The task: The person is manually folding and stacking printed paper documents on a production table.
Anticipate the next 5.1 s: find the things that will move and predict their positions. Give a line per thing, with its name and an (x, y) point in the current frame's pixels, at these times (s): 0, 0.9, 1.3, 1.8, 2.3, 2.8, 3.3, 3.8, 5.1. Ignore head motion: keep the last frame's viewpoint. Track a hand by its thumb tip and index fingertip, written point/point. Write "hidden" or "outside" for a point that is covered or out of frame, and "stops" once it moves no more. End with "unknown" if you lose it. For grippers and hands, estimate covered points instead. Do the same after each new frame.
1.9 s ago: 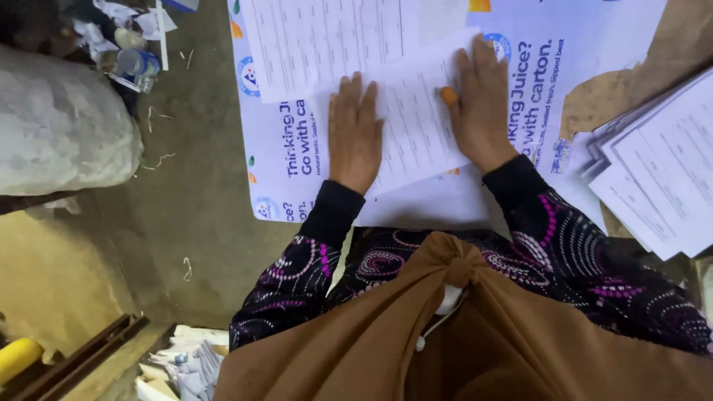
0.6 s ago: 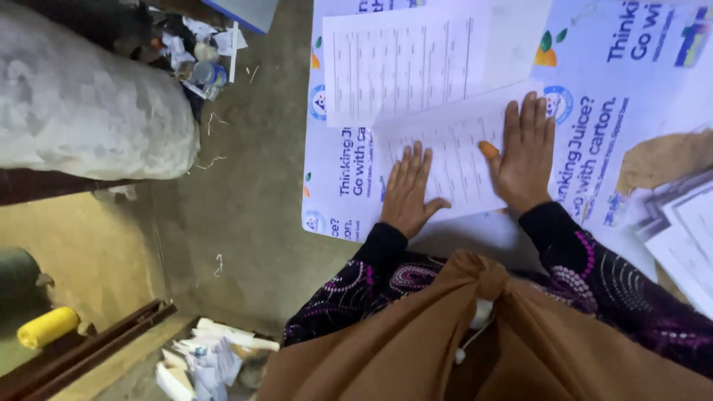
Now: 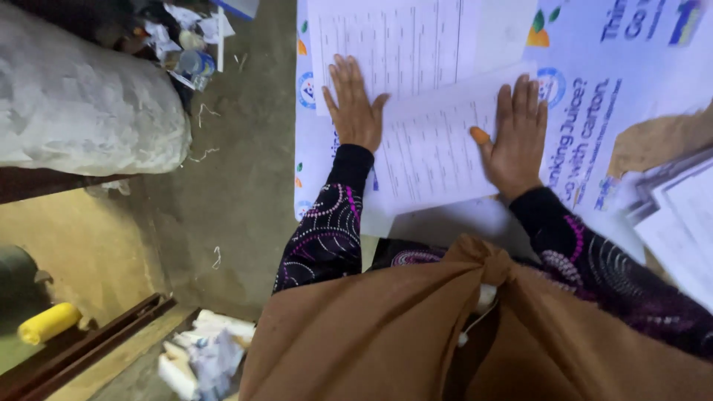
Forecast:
stack of folded printed forms: (448, 143) (447, 146) (449, 158) (443, 169) (452, 170) (446, 157) (447, 157) (445, 152) (473, 196)
left hand: (390, 96)/(356, 59) (401, 162)/(368, 162) (386, 166)/(367, 157) (396, 175)/(364, 161) (387, 182)/(367, 163) (388, 188)/(353, 152) (391, 182)/(356, 152) (388, 176)/(360, 151) (406, 208)/(397, 190)
right hand: (470, 131)/(506, 86) (515, 123)/(540, 95) (562, 131)/(515, 151) (489, 172)/(522, 142) (493, 170)/(523, 138) (489, 166)/(524, 116) (498, 165)/(535, 121) (501, 157)/(519, 129) (526, 150)/(541, 140)

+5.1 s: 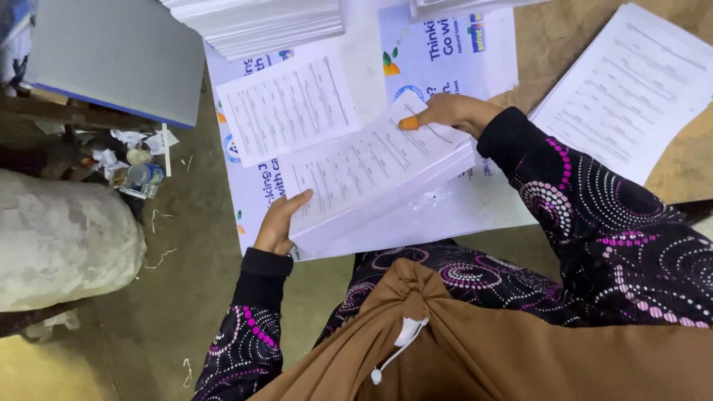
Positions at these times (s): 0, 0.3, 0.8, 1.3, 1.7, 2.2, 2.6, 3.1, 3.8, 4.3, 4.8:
left hand: (316, 186)/(314, 184) (326, 194)/(316, 184) (341, 202)/(322, 191) (337, 204)/(320, 192) (337, 203)/(321, 192) (333, 202)/(320, 192) (334, 207)/(321, 191) stops
right hand: (401, 126)/(417, 123) (413, 128)/(425, 123) (463, 140)/(450, 154) (469, 163)/(458, 164) (473, 166)/(458, 161) (473, 163)/(457, 157) (468, 164)/(459, 146) (457, 172)/(452, 139) (438, 167)/(453, 151) (428, 161)/(465, 173) (420, 165)/(465, 168)

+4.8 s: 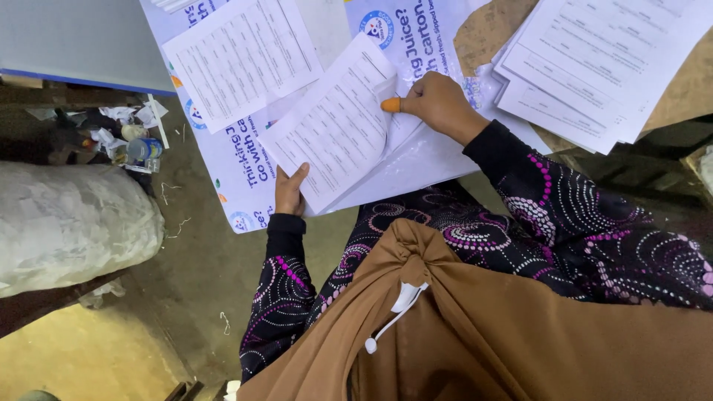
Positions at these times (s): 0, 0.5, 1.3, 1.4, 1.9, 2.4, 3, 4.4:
stack of folded printed forms: (335, 125) (336, 133) (348, 127) (344, 141) (296, 169) (302, 171) stops
single folded printed sheet: hidden hidden (400, 83) (423, 52) outside (341, 33) (350, 29) outside
left hand: (307, 165)/(292, 149) (311, 161)/(292, 153) (309, 168)/(289, 157) (304, 173)/(283, 159) (252, 196)/(227, 191) (278, 127)/(259, 110) (297, 109)/(284, 108) (213, 69)/(209, 72)
right hand: (382, 107)/(430, 104) (407, 115)/(399, 113) (469, 94)/(432, 77) (526, 70)/(478, 39) (517, 20)/outside (445, 44)/(457, 20) (442, 55)/(454, 24) (422, 3)/outside

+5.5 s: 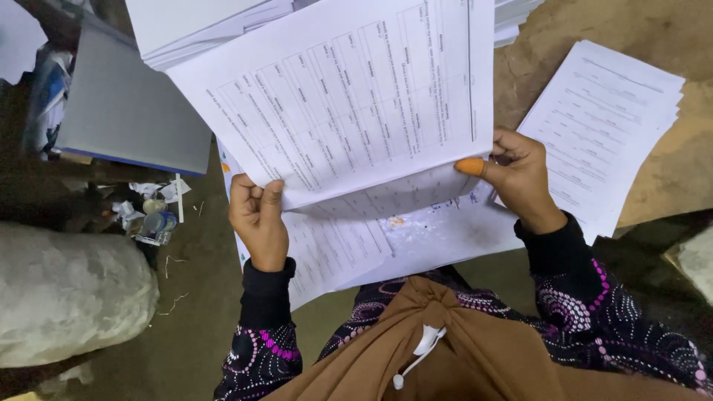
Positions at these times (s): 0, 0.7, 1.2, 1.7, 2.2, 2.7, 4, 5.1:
single folded printed sheet: (348, 98) (370, 97) (393, 153) (409, 181) (416, 180) (429, 184) (461, 175) (460, 142)
left hand: (273, 182)/(268, 183) (287, 186)/(282, 187) (319, 203)/(297, 192) (333, 202)/(313, 182) (335, 208)/(318, 188) (354, 202)/(338, 195) (356, 198)/(351, 190) (331, 182)/(349, 189)
right hand: (455, 167)/(463, 137) (491, 176)/(498, 131) (499, 163)/(507, 142) (514, 161)/(544, 108) (520, 165)/(561, 115) (531, 162)/(582, 131) (548, 135)/(564, 134) (535, 111)/(547, 116)

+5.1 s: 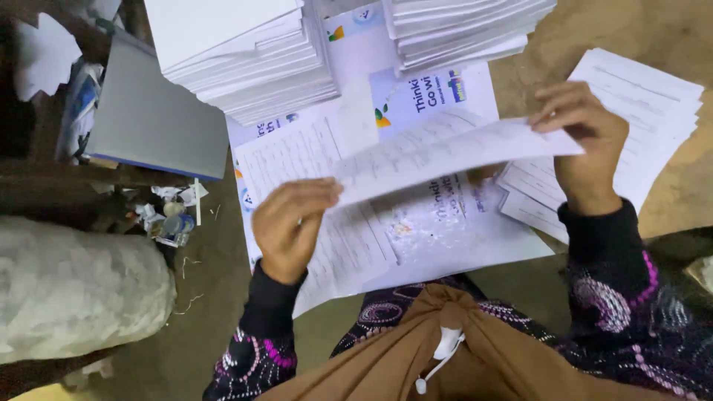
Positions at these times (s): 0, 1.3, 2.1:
single folded printed sheet: (448, 156) (407, 154) (421, 158)
left hand: (321, 194)/(337, 201) (408, 221)/(392, 183) (375, 212)/(390, 185)
right hand: (526, 125)/(538, 130) (496, 201)/(487, 198) (506, 179)/(499, 184)

